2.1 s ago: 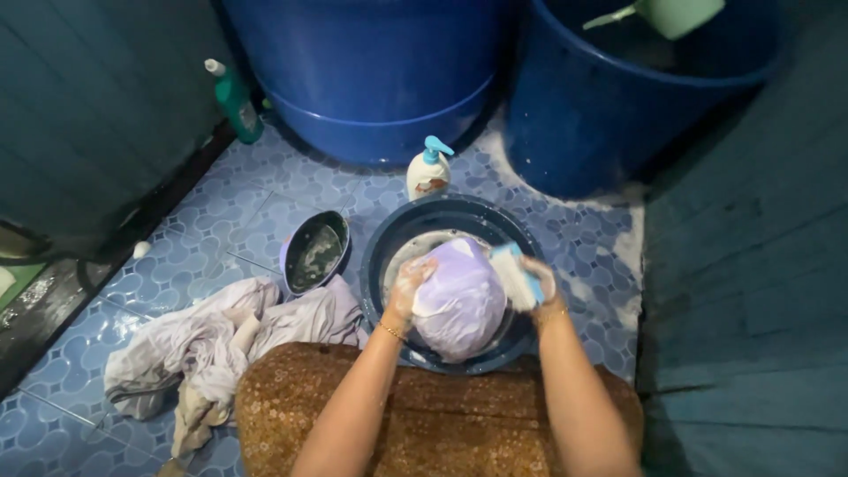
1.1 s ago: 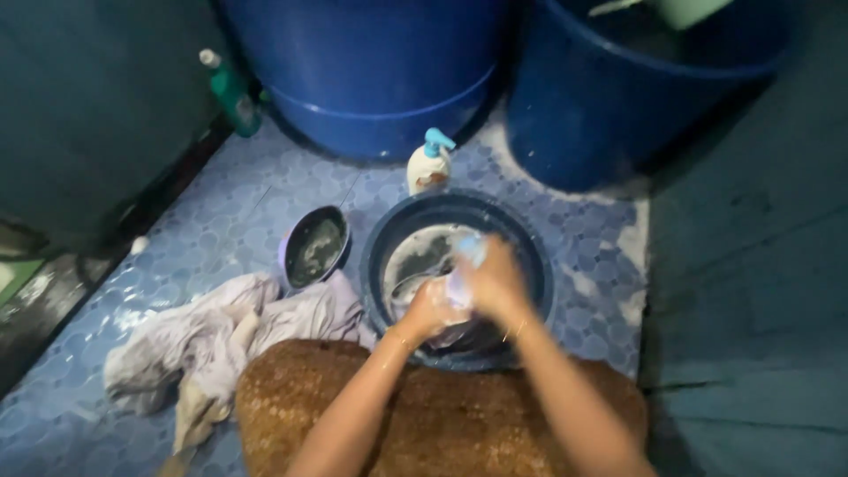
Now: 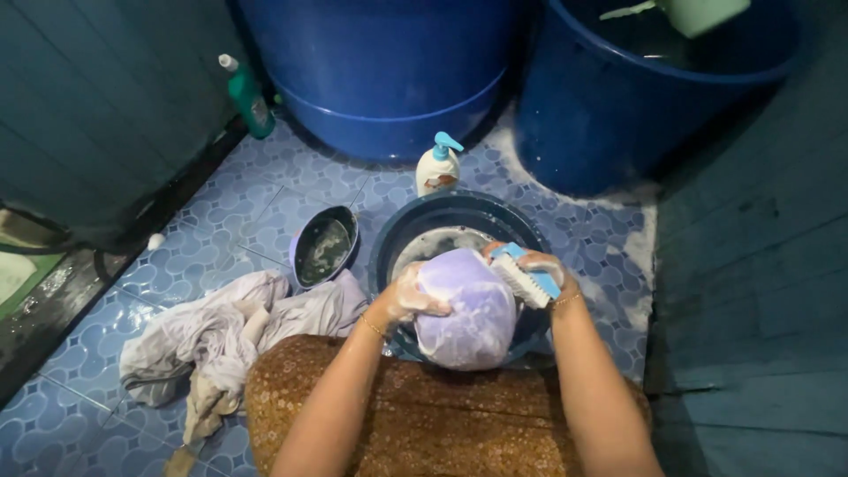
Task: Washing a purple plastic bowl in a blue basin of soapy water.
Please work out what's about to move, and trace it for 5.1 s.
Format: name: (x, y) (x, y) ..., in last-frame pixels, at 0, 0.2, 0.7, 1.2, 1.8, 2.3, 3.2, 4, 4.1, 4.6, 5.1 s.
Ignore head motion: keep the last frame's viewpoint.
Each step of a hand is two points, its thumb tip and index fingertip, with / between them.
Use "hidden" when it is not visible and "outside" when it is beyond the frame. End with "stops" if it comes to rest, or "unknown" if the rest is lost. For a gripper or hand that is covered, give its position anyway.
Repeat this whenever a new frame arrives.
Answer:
purple bowl with dark inside: (465, 309) (458, 301) (450, 296) (452, 308) (457, 297) (447, 294) (434, 265) (445, 266) (443, 265) (446, 268) (436, 222)
blue and white scrub brush: (526, 274) (507, 260) (443, 283) (459, 256) (494, 258) (448, 289) (491, 266) (476, 238) (477, 238) (480, 237) (476, 248)
left hand: (448, 312)/(454, 281) (460, 313)/(458, 272) (468, 314)/(465, 293) (458, 320)/(461, 294) (463, 310)/(462, 273) (460, 305)/(465, 289) (455, 282)/(465, 267) (430, 267)/(418, 259) (430, 267)/(418, 257) (422, 247)/(416, 245) (438, 263)/(404, 247)
right hand: (525, 260)/(491, 252) (487, 251)/(478, 237) (439, 283)/(459, 242) (449, 269)/(467, 244) (481, 251)/(472, 230) (448, 280)/(459, 246) (491, 246)/(497, 236) (479, 236)/(480, 229) (475, 234)/(476, 232) (476, 257)/(477, 240) (461, 248)/(481, 234)

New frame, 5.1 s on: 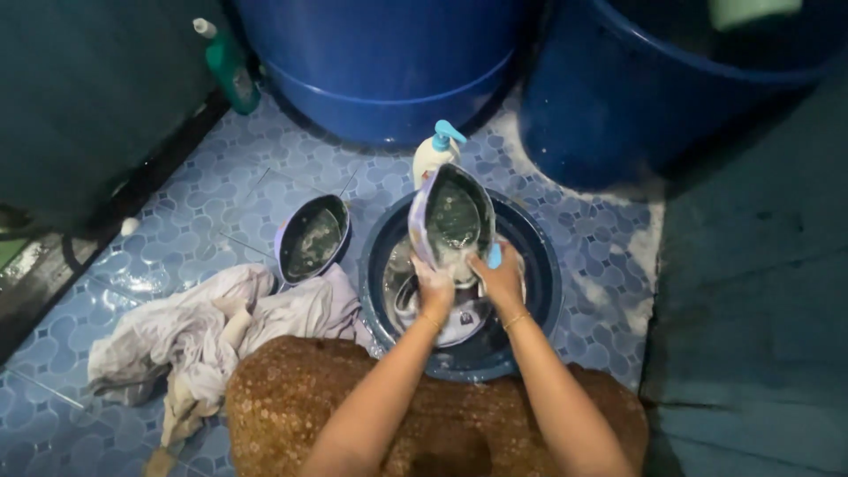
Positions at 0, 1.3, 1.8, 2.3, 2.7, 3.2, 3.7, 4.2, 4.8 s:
purple bowl with dark inside: (452, 223) (472, 258) (472, 275) (469, 276) (472, 276) (476, 274) (472, 272) (477, 268) (469, 272)
blue and white scrub brush: (494, 256) hidden hidden (458, 277) (466, 282) (455, 293) (455, 294) (456, 295) (451, 277)
left hand: (451, 265)/(416, 246) (446, 283)/(440, 275) (436, 272)/(439, 257) (431, 272)/(431, 264) (441, 265)/(446, 251) (445, 271)/(429, 259) (436, 275)/(427, 268) (443, 273)/(438, 276) (437, 277)/(419, 251)
right hand: (478, 255)/(500, 241) (466, 272)/(481, 251) (439, 294)/(444, 284) (445, 286)/(462, 271) (451, 283)/(472, 281) (448, 270)/(454, 280) (456, 286)/(467, 282) (448, 286)/(450, 297) (449, 279)/(461, 265)

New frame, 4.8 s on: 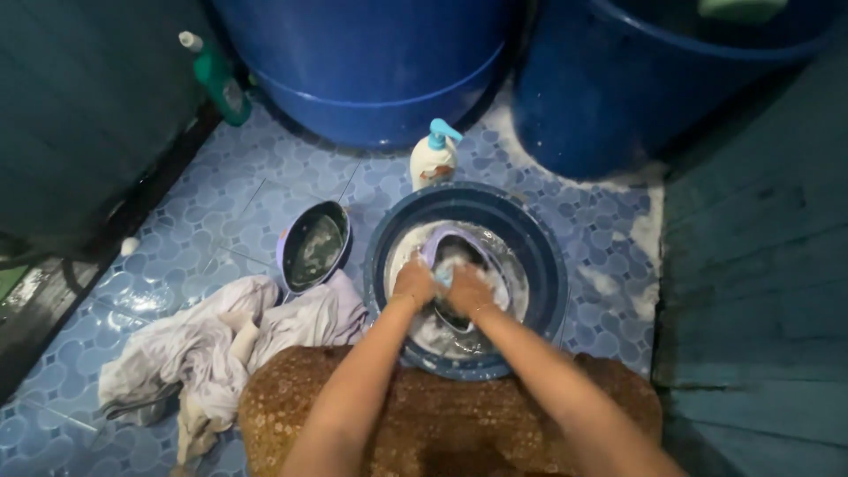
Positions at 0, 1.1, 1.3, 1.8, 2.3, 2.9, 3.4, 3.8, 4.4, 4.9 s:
blue and white scrub brush: (444, 278) (447, 298) (448, 304) (449, 319) hidden hidden hidden hidden hidden hidden
left hand: (429, 279)/(409, 256) (446, 277)/(431, 250) (431, 276)/(433, 265) (450, 275)/(434, 262) (431, 259)/(457, 265) (449, 282)/(433, 258) (489, 303)/(447, 240) (456, 291)/(415, 257) (423, 289)/(421, 279) (432, 286)/(431, 265)
right hand: (441, 281)/(452, 266) (432, 291)/(427, 280) (461, 284)/(473, 279) (439, 289)/(448, 273) (440, 260)/(458, 244) (426, 286)/(421, 270) (458, 273)/(451, 258) (428, 311)/(423, 301) (436, 289)/(457, 284) (437, 311)/(439, 314)

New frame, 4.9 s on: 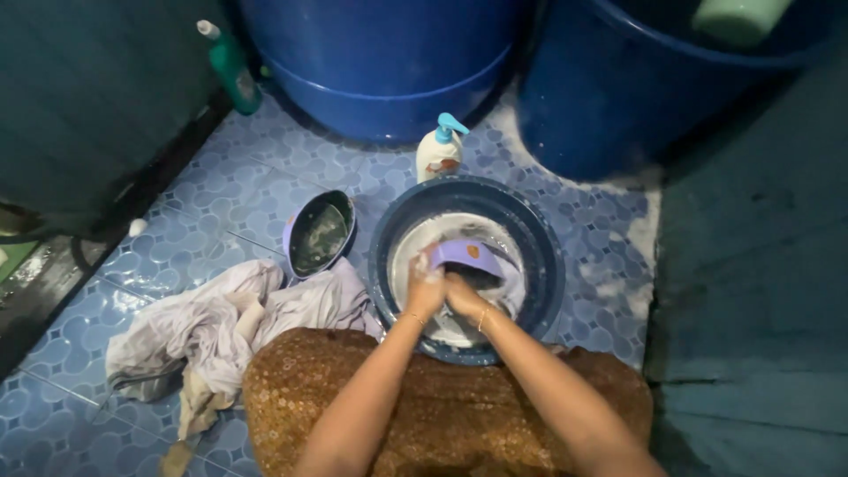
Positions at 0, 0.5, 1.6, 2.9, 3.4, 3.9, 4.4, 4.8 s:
blue and white scrub brush: hidden hidden (460, 282) (440, 275) (466, 270) (435, 276) (472, 274) (450, 269)
left hand: (439, 268)/(439, 247) (437, 262)/(437, 253) (436, 290)/(427, 282) (440, 287)/(440, 308) (443, 295)/(445, 308) (439, 298)/(442, 313) (446, 283)/(434, 285) (432, 277)/(426, 272)
right hand: (442, 294)/(443, 298) (449, 286)/(456, 290) (442, 291)/(459, 267) (437, 280)/(451, 266) (461, 276)/(467, 263) (452, 277)/(478, 255) (461, 278)/(485, 268) (447, 277)/(459, 260)

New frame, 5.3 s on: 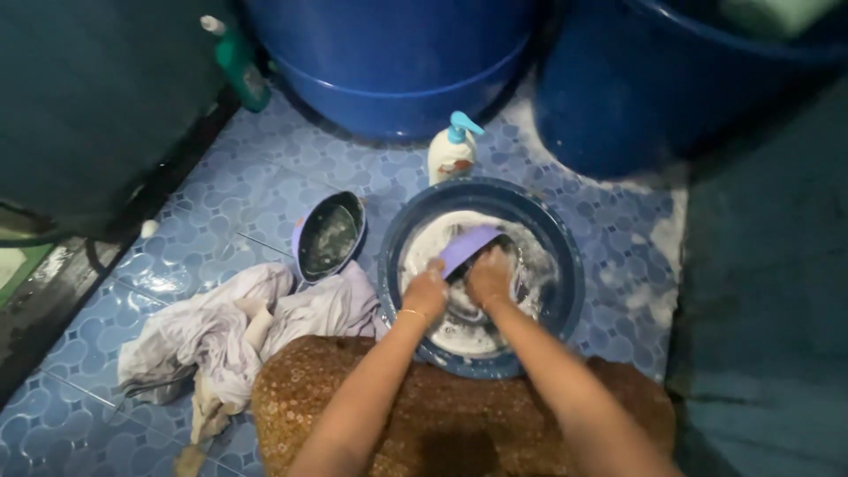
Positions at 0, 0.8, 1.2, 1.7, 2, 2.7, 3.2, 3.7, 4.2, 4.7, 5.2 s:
purple bowl with dark inside: (473, 258) (478, 255) (478, 256) (480, 268) (494, 247) (469, 258) (467, 262) (474, 267) (484, 271) (478, 268) (483, 253)
blue and white scrub brush: hidden hidden hidden hidden hidden (475, 251) (469, 262) (464, 272) (460, 281) (457, 275) hidden
left hand: (440, 281)/(439, 264) (437, 278)/(435, 265) (438, 281)/(435, 276) (436, 283)/(435, 266) (468, 256)/(462, 232) (433, 257)/(427, 256) (438, 266)/(430, 253) (444, 285)/(432, 266) (449, 285)/(438, 266) (450, 273)/(442, 258) (484, 280)/(445, 249)
right hand: (459, 268)/(471, 251) (466, 269)/(468, 254) (457, 276)/(466, 263) (479, 275)/(480, 264) (483, 253)/(481, 241) (461, 273)/(479, 256) (452, 281)/(467, 262) (458, 287)/(463, 268) (465, 283)/(482, 260) (449, 282)/(458, 270) (470, 248)/(454, 252)

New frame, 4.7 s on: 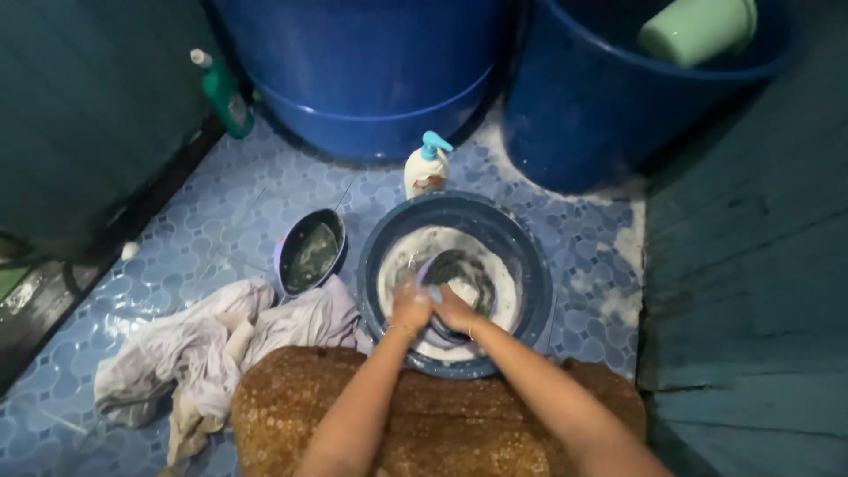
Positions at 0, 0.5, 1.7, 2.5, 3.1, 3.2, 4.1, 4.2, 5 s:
purple bowl with dark inside: (454, 288) (458, 272) (452, 294) (463, 290) (453, 282) (449, 281) (456, 295) (457, 287) (289, 252)
blue and white scrub brush: (435, 294) hidden (441, 301) (451, 282) (441, 306) (440, 298) (439, 315) (454, 311) (456, 289)
left hand: (429, 293)/(420, 279) (460, 297)/(423, 269) (432, 287)/(427, 280) (426, 282)/(421, 273) (418, 267)/(417, 255) (425, 274)/(420, 261) (422, 298)/(415, 292) (418, 293)/(421, 270) (268, 281)/(242, 271)
right hand: (428, 301)/(436, 290) (447, 269)/(432, 274) (431, 306)/(439, 285) (438, 286)/(455, 271) (432, 306)/(438, 304) (432, 311)/(432, 305) (431, 323)/(444, 298) (446, 324)/(462, 302) (451, 306)/(464, 276)

